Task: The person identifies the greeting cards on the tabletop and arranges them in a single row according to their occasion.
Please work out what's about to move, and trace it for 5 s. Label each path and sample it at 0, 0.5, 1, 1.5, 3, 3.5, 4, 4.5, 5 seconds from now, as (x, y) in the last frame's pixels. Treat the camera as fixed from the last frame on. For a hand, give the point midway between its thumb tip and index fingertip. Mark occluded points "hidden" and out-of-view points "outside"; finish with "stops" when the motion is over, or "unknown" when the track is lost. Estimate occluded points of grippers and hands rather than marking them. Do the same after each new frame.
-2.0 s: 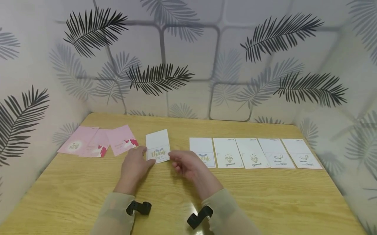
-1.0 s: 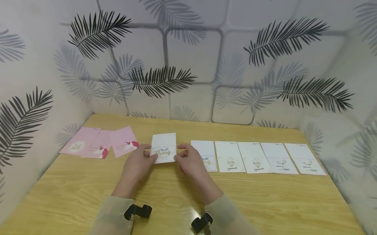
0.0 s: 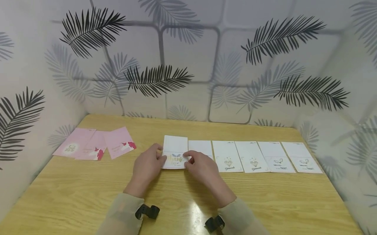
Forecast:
left hand: (167, 152) (167, 152) (168, 154) (169, 154) (146, 145) (124, 142) (114, 143) (116, 146) (118, 150)
right hand: (186, 157) (185, 159) (185, 161) (185, 162) (170, 150) (156, 147) (148, 146) (140, 146) (140, 149)

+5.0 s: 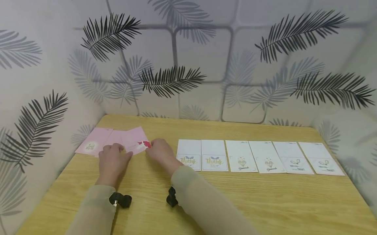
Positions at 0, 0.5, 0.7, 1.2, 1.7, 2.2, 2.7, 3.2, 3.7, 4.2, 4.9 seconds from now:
pink card with red butterflies: (135, 141) (137, 141) (136, 141) (136, 141) (135, 140) (135, 140) (145, 134) (152, 134) (161, 139) (165, 146) (165, 150)
left hand: (133, 149) (134, 149) (134, 148) (135, 147) (136, 147) (135, 142) (139, 139) (146, 139) (154, 142) (157, 148) (158, 152)
right hand: (154, 148) (156, 147) (156, 147) (152, 146) (151, 144) (153, 141) (162, 139) (169, 141) (177, 149) (178, 155) (177, 160)

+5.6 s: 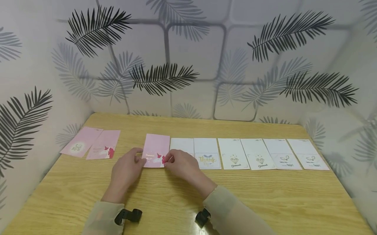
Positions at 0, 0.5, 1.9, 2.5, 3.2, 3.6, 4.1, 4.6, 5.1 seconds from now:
left hand: (148, 153) (148, 154) (149, 155) (149, 155) (138, 148) (121, 144) (105, 144) (101, 145) (105, 148)
right hand: (168, 160) (168, 160) (167, 160) (167, 161) (164, 156) (151, 156) (142, 154) (132, 149) (129, 147)

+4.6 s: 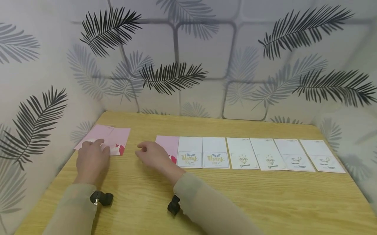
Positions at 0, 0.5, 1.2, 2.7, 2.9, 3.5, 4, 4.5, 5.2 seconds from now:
pink card with red butterflies: (115, 141) (116, 141) (122, 144) (123, 146) stops
left hand: (112, 142) (116, 145) (120, 147) (120, 153) stops
right hand: (142, 147) (138, 145) (138, 147) (135, 151) (136, 151) (136, 150) (136, 151) (139, 142) (141, 140)

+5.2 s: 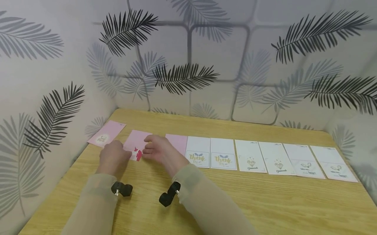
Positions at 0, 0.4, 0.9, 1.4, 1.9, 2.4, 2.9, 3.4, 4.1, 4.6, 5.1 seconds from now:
pink card with red butterflies: (135, 144) (135, 144) (135, 145) (134, 145) (135, 144) (138, 140) (146, 140) (147, 144) stops
left hand: (132, 149) (130, 146) (132, 145) (132, 145) (132, 145) (133, 140) (140, 140) (141, 143) (142, 145) stops
right hand: (151, 138) (152, 138) (149, 139) (152, 136) (145, 141) (148, 138) (158, 140) (163, 142) (161, 151) stops

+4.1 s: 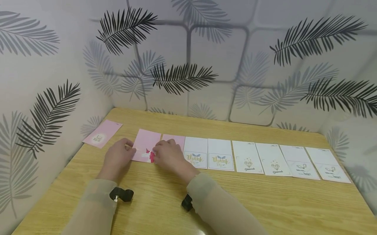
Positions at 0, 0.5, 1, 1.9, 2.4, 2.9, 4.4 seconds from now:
pink card with round white emblem: (103, 134) (103, 134) (103, 134) (103, 134) (103, 134) (106, 130) (111, 133)
left hand: (139, 145) (139, 146) (139, 146) (139, 146) (119, 133) (108, 133) (109, 137)
right hand: (159, 151) (159, 150) (159, 150) (159, 151) (154, 144) (144, 143) (143, 143)

